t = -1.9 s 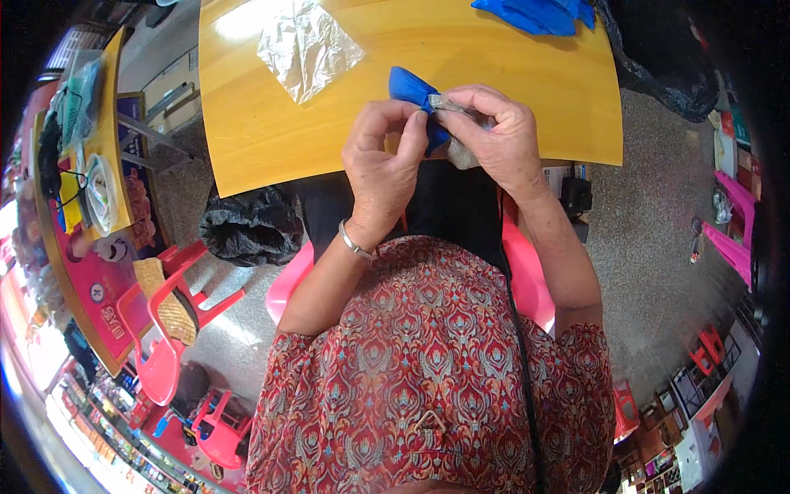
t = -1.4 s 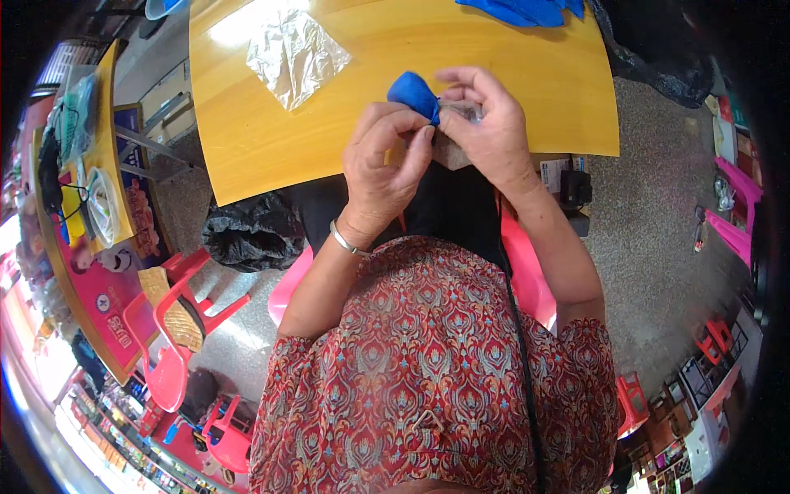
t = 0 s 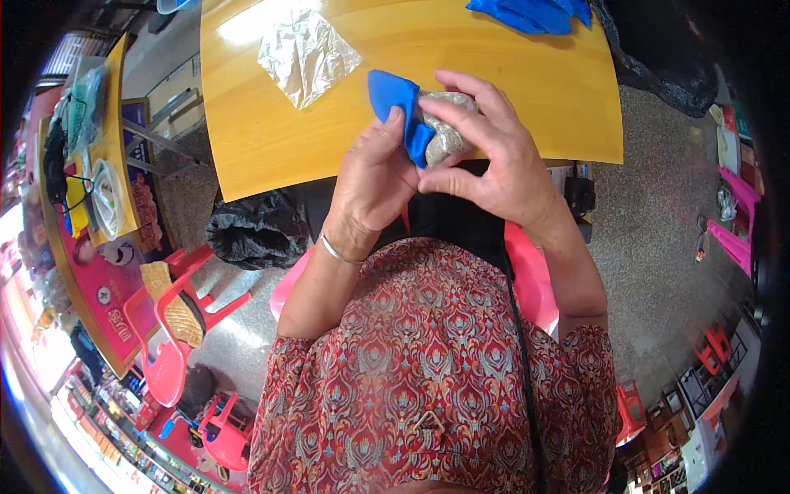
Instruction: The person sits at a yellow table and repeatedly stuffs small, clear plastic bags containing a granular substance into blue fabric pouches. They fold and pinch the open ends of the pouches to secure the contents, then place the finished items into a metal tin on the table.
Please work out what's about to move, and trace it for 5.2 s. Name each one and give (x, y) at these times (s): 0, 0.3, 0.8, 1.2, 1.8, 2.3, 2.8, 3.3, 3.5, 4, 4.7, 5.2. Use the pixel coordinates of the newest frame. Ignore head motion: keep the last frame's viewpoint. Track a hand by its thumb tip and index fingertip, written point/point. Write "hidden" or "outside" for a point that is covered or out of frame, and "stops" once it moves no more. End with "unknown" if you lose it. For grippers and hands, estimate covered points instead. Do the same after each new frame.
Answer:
blue fabric pouch: (397, 105) (412, 115) (422, 118) (438, 103) (436, 101) (442, 97) (446, 98) (447, 102) (449, 103) (447, 101) (451, 96) (445, 101)
small clear bag of granules: (447, 126) (459, 130) (472, 134) (484, 123) (475, 123) (479, 122) (480, 123) (479, 126) (477, 125) (471, 123) (477, 118) (472, 126)
left hand: (393, 108)/(426, 101) (386, 113)/(429, 111) (415, 128)/(448, 130) (425, 144)/(404, 127) (426, 149)/(423, 145) (430, 138)/(423, 133) (429, 131)/(422, 122) (432, 142)/(429, 128) (430, 138)/(430, 124) (424, 129)/(419, 119) (428, 120)/(424, 113) (429, 131)/(423, 125)
right hand: (433, 169)/(434, 108) (448, 166)/(440, 126) (448, 153)/(445, 101) (450, 131)/(454, 104) (446, 128)/(451, 105) (448, 123)/(456, 108) (453, 121)/(460, 106) (454, 122)/(461, 108) (456, 122)/(459, 109) (451, 121)/(456, 110) (454, 117)/(464, 106) (448, 123)/(462, 102)

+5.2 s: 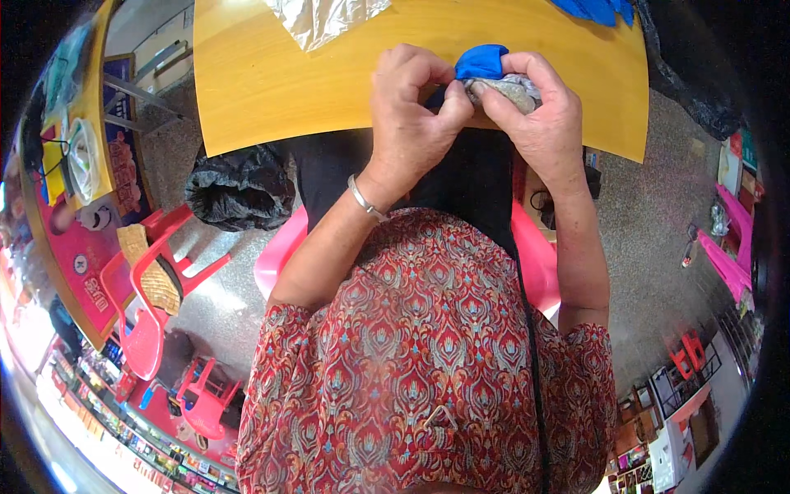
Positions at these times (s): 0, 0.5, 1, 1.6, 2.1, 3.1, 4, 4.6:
blue fabric pouch: (480, 63) (495, 57) (470, 69) (455, 87) (439, 106) (457, 103) (486, 107) (473, 98)
small clear bag of granules: (507, 94) (535, 81) (518, 84) (505, 129) (492, 164) (495, 150) (512, 116) (489, 119)
left hand: (456, 92)/(452, 84) (483, 106)/(477, 100) (467, 72)/(473, 53) (465, 123)/(464, 83) (460, 148)/(467, 80) (466, 153)/(470, 139) (466, 145)/(454, 126) (463, 124)/(459, 120)
right hand: (481, 87)/(499, 67) (502, 66)/(513, 56) (480, 75)/(502, 58) (487, 135)/(490, 106) (470, 169)/(473, 140) (484, 157)/(481, 109) (495, 123)/(499, 89) (485, 128)/(485, 92)

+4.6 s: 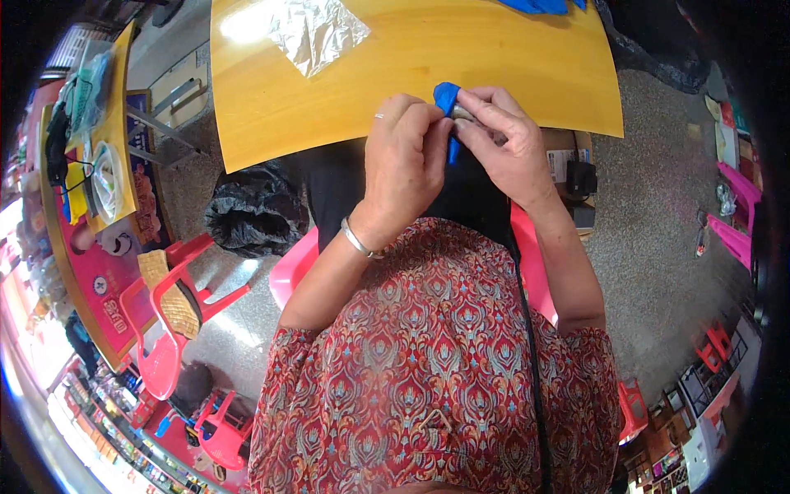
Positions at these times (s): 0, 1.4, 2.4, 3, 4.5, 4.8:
blue fabric pouch: (447, 99) (418, 105) (413, 182) (374, 132) (386, 140) (388, 144)
small clear bag of granules: (464, 115) (436, 131) (439, 169) (417, 139) (427, 143) (422, 150)
left hand: (442, 122)/(437, 118) (403, 96)/(422, 93) (385, 125)/(451, 141) (376, 127)/(424, 131) (396, 160)/(378, 123) (382, 166)/(377, 138)
right hand: (462, 123)/(456, 93) (439, 147)/(435, 114) (445, 176)/(420, 138) (422, 138)/(410, 107) (443, 159)/(426, 134) (439, 160)/(412, 135)

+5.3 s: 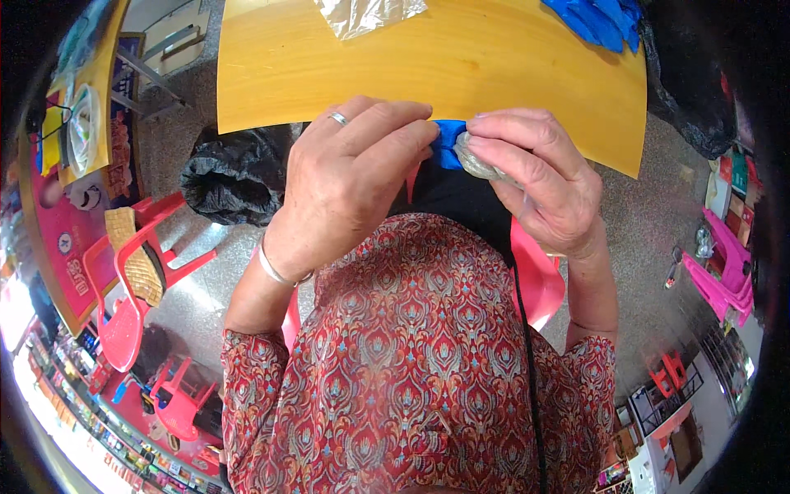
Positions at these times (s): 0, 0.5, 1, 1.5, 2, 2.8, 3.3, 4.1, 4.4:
blue fabric pouch: (448, 142) (453, 146) (447, 154) (443, 138) (417, 124) (421, 99) (442, 122) (429, 125) (427, 120)
small clear bag of granules: (478, 156) (486, 157) (490, 161) (480, 146) (461, 148) (434, 144) (473, 131) (461, 162) (452, 159)
left hand: (411, 147)/(426, 129) (421, 144)/(435, 130) (413, 143)/(422, 133) (427, 130)/(420, 111) (408, 130)/(407, 109) (394, 88)/(418, 87) (416, 112)/(443, 95) (398, 107)/(435, 96) (403, 111)/(434, 95)
right hand: (490, 167)/(481, 143) (499, 168)/(491, 146) (501, 174)/(492, 148) (493, 162)/(488, 135) (463, 170)/(458, 136) (445, 160)/(434, 124) (461, 147)/(454, 111) (459, 188)/(458, 155) (452, 186)/(444, 150)

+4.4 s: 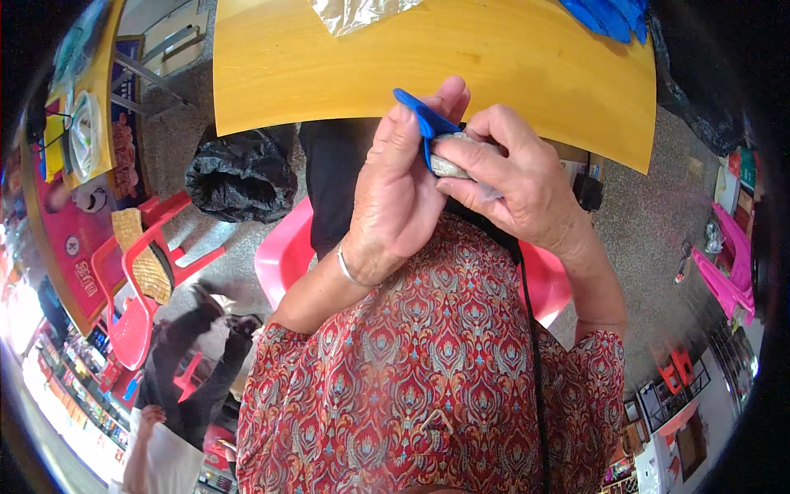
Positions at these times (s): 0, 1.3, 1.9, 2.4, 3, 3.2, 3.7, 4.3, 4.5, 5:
blue fabric pouch: (425, 119) (442, 92) (455, 70) (452, 75) (445, 73) (447, 66) (430, 60) (424, 55) (417, 46) (438, 71)
small clear bag of granules: (452, 158) (478, 116) (488, 97) (493, 98) (489, 92) (489, 89) (479, 92) (468, 96) (456, 94) (484, 88)
left hand: (399, 110)/(432, 91) (448, 127)/(408, 84) (443, 102)/(435, 102) (455, 114)/(449, 112) (461, 113)/(452, 112) (457, 110)/(447, 106) (443, 96)/(434, 95) (417, 67)/(409, 51) (415, 63)/(421, 54) (447, 100)/(452, 79)
right hand: (454, 186)/(443, 150) (461, 126)/(458, 89) (465, 99)/(473, 75) (471, 96)/(479, 71) (467, 88)/(480, 66) (465, 83)/(483, 63) (462, 110)/(451, 78) (453, 76)/(433, 52) (453, 81)/(431, 46) (459, 90)/(454, 38)

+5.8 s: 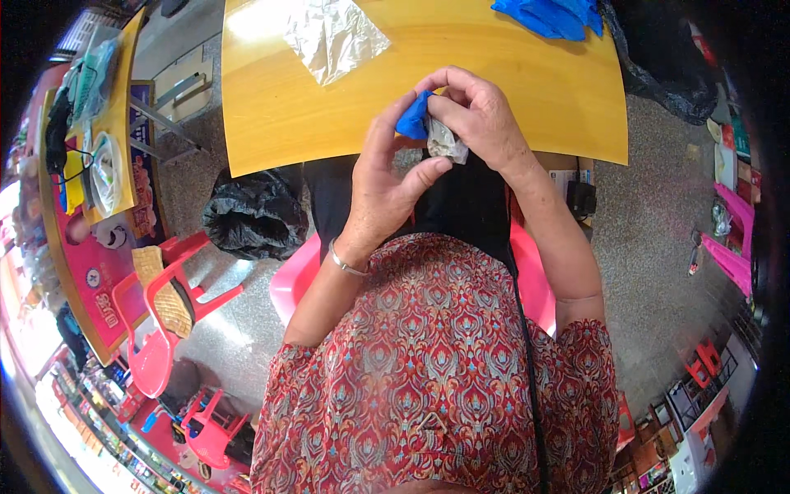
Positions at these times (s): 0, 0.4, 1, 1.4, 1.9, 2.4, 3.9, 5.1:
blue fabric pouch: (415, 117) (366, 123) (376, 142) (372, 138) (369, 139) (365, 139) (397, 131) (414, 115)
small clear bag of granules: (446, 140) (408, 139) (410, 149) (400, 139) (397, 155) (401, 153) (425, 136) (450, 120)
left hand: (442, 157)/(412, 104) (390, 133)/(380, 110) (343, 127)/(380, 116) (327, 129)/(385, 106) (320, 137)/(372, 93) (316, 146)/(362, 93) (403, 152)/(409, 102) (417, 145)/(408, 145)
right hand: (427, 104)/(420, 92) (415, 177)/(396, 109) (413, 165)/(402, 138) (408, 162)/(400, 138) (402, 180)/(402, 156) (399, 179)/(396, 151) (426, 144)/(417, 118) (425, 115)/(437, 101)

